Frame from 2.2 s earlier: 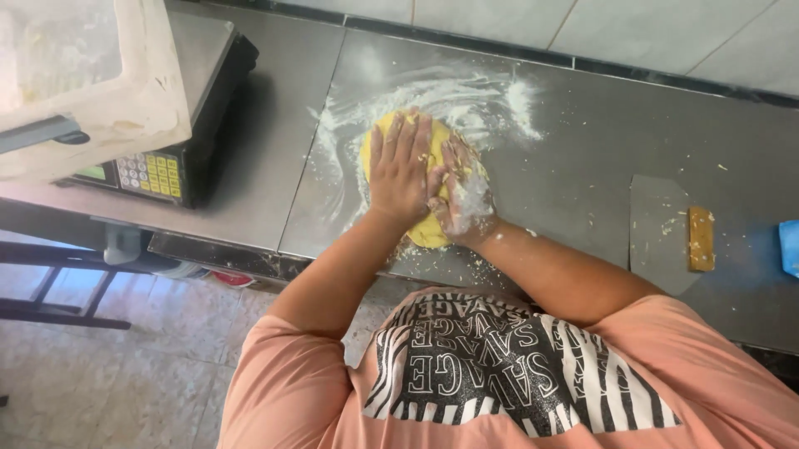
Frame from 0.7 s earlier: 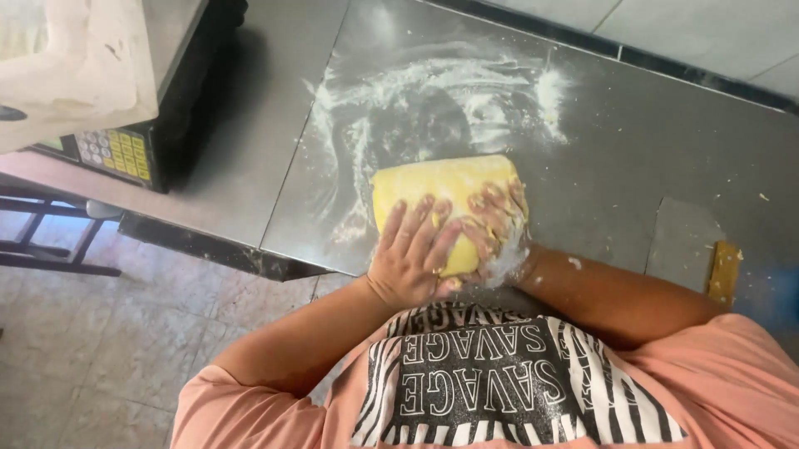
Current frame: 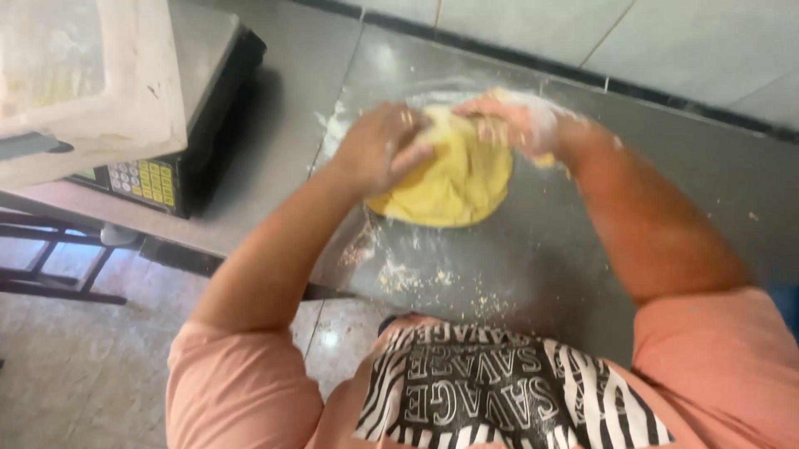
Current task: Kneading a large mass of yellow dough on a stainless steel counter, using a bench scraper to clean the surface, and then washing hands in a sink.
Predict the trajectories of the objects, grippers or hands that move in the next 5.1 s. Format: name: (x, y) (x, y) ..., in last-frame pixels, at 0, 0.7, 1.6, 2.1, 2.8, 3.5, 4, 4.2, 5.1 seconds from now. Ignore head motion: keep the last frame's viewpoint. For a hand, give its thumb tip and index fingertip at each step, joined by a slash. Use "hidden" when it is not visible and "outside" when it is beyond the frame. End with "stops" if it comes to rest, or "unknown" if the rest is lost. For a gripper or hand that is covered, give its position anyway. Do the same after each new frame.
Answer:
yellow dough: (443, 172) (435, 191) (424, 161) (434, 167) (429, 165) (411, 164) (388, 158) (405, 153) (432, 158)
left hand: (426, 128)/(427, 117) (463, 255)/(439, 177) (439, 116)/(421, 118) (455, 179)/(428, 126) (328, 103)/(338, 92) (327, 107)/(350, 106) (309, 97)/(340, 97) (352, 93)/(355, 91) (412, 91)/(402, 70)
right hand: (481, 116)/(457, 97) (436, 250)/(443, 188) (419, 140)/(432, 122) (437, 170)/(447, 133) (537, 128)/(521, 126) (486, 161)/(482, 114) (371, 176)/(376, 117) (426, 116)/(417, 87) (465, 87)/(464, 86)

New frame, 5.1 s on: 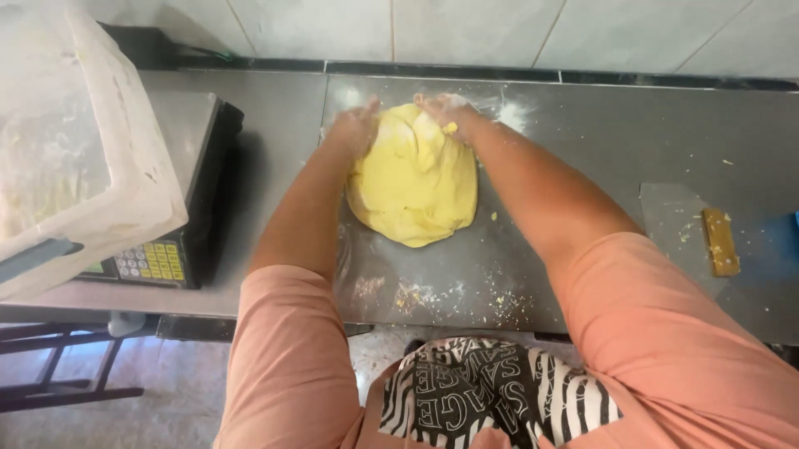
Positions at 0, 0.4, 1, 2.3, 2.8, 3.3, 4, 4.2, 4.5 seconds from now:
yellow dough: (412, 175) (419, 195) (413, 192) (427, 202) (424, 206) (407, 140) (405, 188) (418, 200) (425, 230)
left hand: (380, 119)/(366, 102) (398, 157)/(386, 137) (441, 268)/(414, 203) (453, 260)/(443, 201) (469, 262)/(440, 212) (430, 101)/(405, 111) (407, 148)/(379, 161) (421, 222)/(392, 185) (321, 217)/(307, 194)
right hand: (427, 105)/(426, 104) (435, 192)/(439, 132) (423, 265)/(420, 210) (452, 262)/(449, 207) (431, 266)/(438, 204) (407, 123)/(408, 56) (411, 166)/(429, 164) (439, 226)/(439, 180) (533, 197)/(536, 176)

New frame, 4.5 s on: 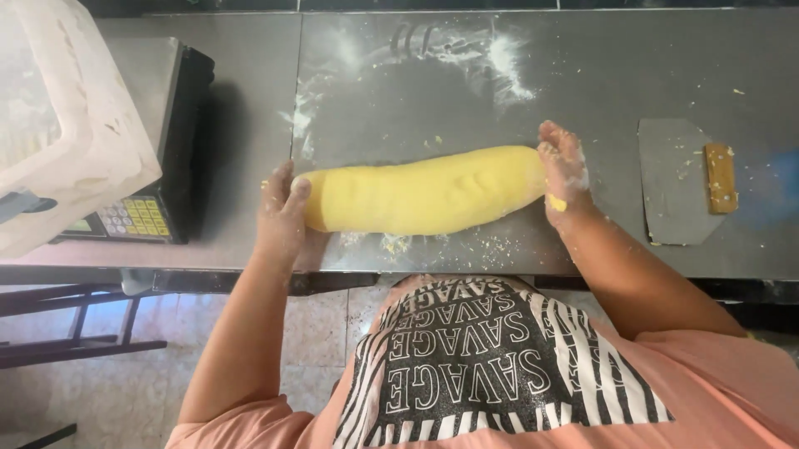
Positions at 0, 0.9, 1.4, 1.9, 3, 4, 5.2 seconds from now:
yellow dough: (422, 193) (453, 45) (435, 53) (438, 65) stops
left hand: (312, 184)/(297, 161) outside (399, 10)/(394, 3) unknown
right hand: (534, 154)/(538, 131) (525, 28)/(518, 15) (470, 20)/outside (497, 61)/(503, 63) (515, 220)/(532, 160) (536, 170)/(559, 115) (519, 251)/(510, 196)

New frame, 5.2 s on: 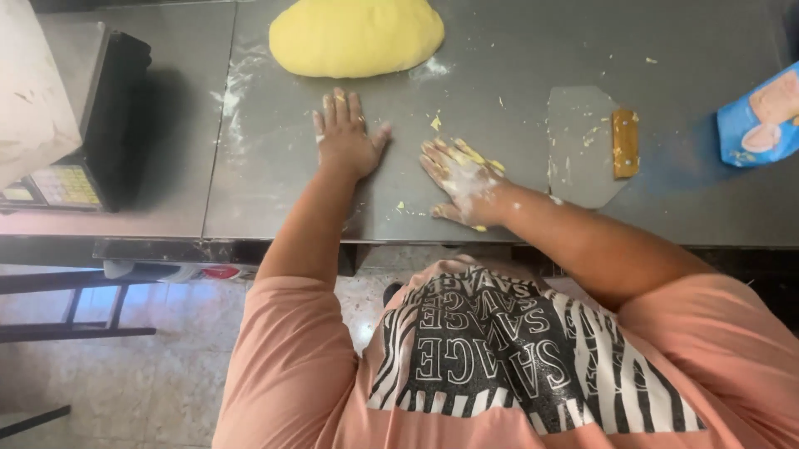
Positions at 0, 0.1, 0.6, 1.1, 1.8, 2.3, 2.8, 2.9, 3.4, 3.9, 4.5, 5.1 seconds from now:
metal bench scraper with wooden handle: (592, 146) (592, 146) (592, 146) (592, 146) (592, 146) (592, 146) (592, 146) (592, 146) (592, 146) (580, 139) (669, 36) (545, 62)
left hand: (389, 128)/(355, 99) (412, 156)/(377, 121) (379, 120)/(345, 96) (381, 166)/(366, 134) (441, 142)/(430, 110) (314, 133)/(277, 114) (454, 145)/(436, 109) (469, 164)/(458, 124) (367, 123)/(328, 96) (401, 149)/(395, 121) (365, 167)/(353, 151) (364, 159)/(348, 146)
right hand: (430, 210)/(420, 155) (448, 212)/(444, 157) (409, 180)/(411, 126) (446, 132)/(481, 86) (455, 196)/(461, 137) (386, 159)/(401, 105) (461, 140)/(485, 94) (460, 103)/(493, 62) (421, 200)/(415, 154) (603, 120)/(636, 121) (716, 18)/(721, 12) (533, 64)/(564, 20)

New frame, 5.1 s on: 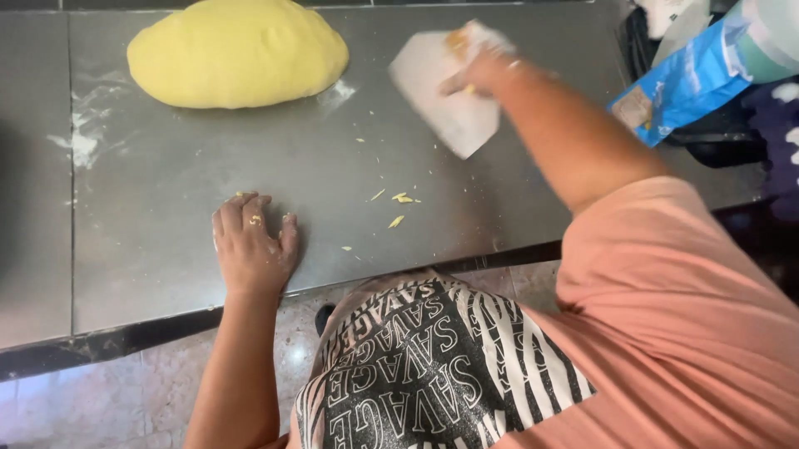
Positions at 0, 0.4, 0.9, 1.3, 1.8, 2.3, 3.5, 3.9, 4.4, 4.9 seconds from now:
metal bench scraper with wooden handle: (447, 90) (542, 85) (407, 176) (547, 163) (400, 187) (299, 124) (96, 224) (107, 257) (122, 206) (84, 148)
left hand: (286, 212)/(263, 199) (287, 215)/(263, 198) (298, 216)/(267, 194) (312, 222)/(276, 191) (299, 227)/(271, 190) (106, 266)/(87, 254) (86, 287)/(70, 264) (71, 298)/(55, 268) (87, 292)/(69, 267) (75, 300)/(72, 266)
right hand: (438, 94)/(459, 52) (529, 84)/(562, 51) (414, 172)/(442, 124) (546, 169)/(580, 135) (419, 177)/(446, 140) (361, 117)/(360, 106) (196, 198)/(212, 196) (209, 225)/(222, 223) (230, 178)/(231, 174) (217, 136)/(185, 115)

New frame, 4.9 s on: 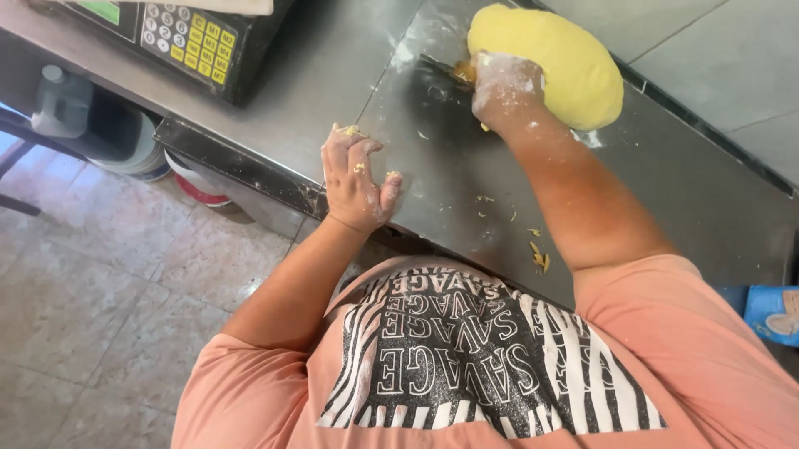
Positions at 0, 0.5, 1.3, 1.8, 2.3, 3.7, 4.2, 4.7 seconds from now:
metal bench scraper with wooden handle: (449, 71) (400, 178) (482, 200) (563, 250) (702, 208) (581, 223) (665, 207) (518, 231)
left hand: (393, 179)/(380, 148) (330, 184)/(336, 157) (405, 270)/(419, 266) (411, 253)/(429, 261) (463, 257)/(481, 277) (459, 236)/(477, 248) (451, 236)/(466, 243) (457, 231)/(475, 250)
right hand: (495, 117)/(481, 85) (448, 169)/(440, 172) (505, 189)/(517, 197) (589, 250)/(598, 255) (702, 204)/(738, 186) (588, 218)/(604, 200) (662, 194)/(680, 210) (562, 221)/(582, 189)

